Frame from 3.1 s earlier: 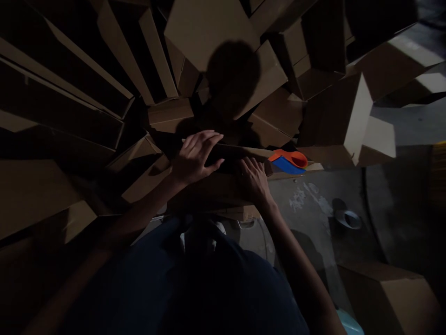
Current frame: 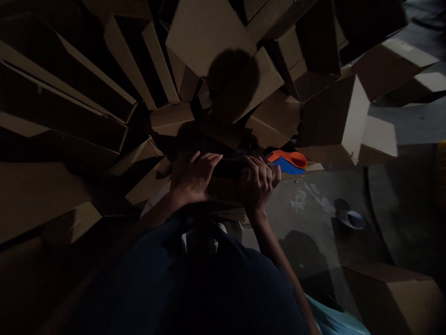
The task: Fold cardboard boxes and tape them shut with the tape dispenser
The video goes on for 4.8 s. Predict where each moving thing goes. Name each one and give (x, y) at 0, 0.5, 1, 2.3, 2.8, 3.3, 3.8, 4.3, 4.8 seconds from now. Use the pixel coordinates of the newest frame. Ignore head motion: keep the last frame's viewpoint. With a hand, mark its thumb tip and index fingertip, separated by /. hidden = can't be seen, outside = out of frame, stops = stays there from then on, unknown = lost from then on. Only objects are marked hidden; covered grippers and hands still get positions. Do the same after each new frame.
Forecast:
left hand: (221, 199)/(224, 155) (221, 200)/(223, 157) (224, 198)/(223, 162) (218, 175)/(217, 173) (219, 173)/(217, 172) (220, 173)/(217, 171) (220, 173)/(217, 171) (220, 173)/(216, 171) (216, 147)/(218, 150)
right hand: (248, 170)/(245, 158) (246, 170)/(245, 165) (247, 170)/(245, 171) (244, 167)/(244, 180) (244, 168)/(244, 177) (242, 168)/(244, 176) (242, 168)/(245, 177) (239, 167)/(239, 156) (238, 166)/(237, 154)

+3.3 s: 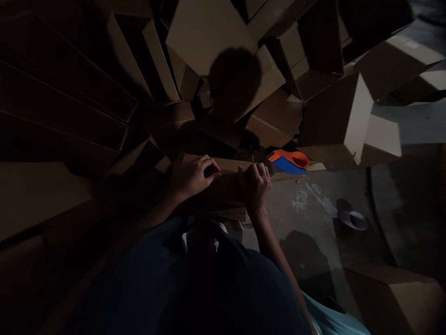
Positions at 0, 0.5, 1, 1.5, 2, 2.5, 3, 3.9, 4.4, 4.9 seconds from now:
left hand: (220, 173)/(217, 171) (221, 172)/(218, 171) (220, 173)/(217, 171) (217, 147)/(219, 149) (219, 153)/(217, 154) (219, 153)/(217, 156) (215, 146)/(216, 149) (219, 150)/(216, 153) stops
right hand: (243, 168)/(245, 176) (242, 168)/(245, 177) (239, 167)/(240, 155) (239, 166)/(238, 154) (239, 166)/(237, 156) (227, 152)/(231, 155) (227, 151)/(229, 157) (230, 152)/(229, 158) stops

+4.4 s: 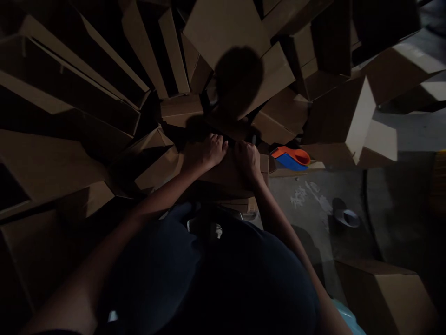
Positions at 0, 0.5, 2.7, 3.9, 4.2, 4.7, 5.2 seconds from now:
orange and blue tape dispenser: (290, 158) (290, 158) (241, 156) (243, 154) (242, 155) (231, 154) (231, 154)
left hand: (226, 141)/(223, 144) (225, 142)/(223, 145) (224, 141)/(224, 144) (214, 153)/(218, 157) (214, 152)/(216, 157) (207, 151)/(202, 158) (196, 146)/(185, 154)
right hand: (238, 144)/(236, 149) (239, 144)/(235, 148) (243, 134)/(261, 148) (248, 133)/(265, 149) (248, 131)/(265, 149) (239, 139)/(247, 153) (236, 139)/(247, 153)

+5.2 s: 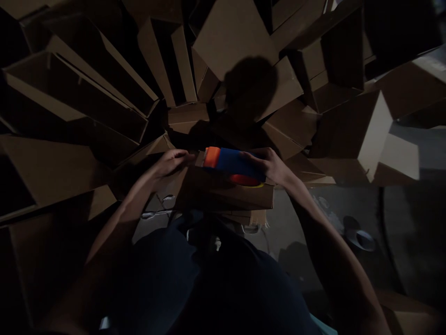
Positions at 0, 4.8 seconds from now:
right hand: (238, 153)/(250, 167) (221, 149)/(231, 150)

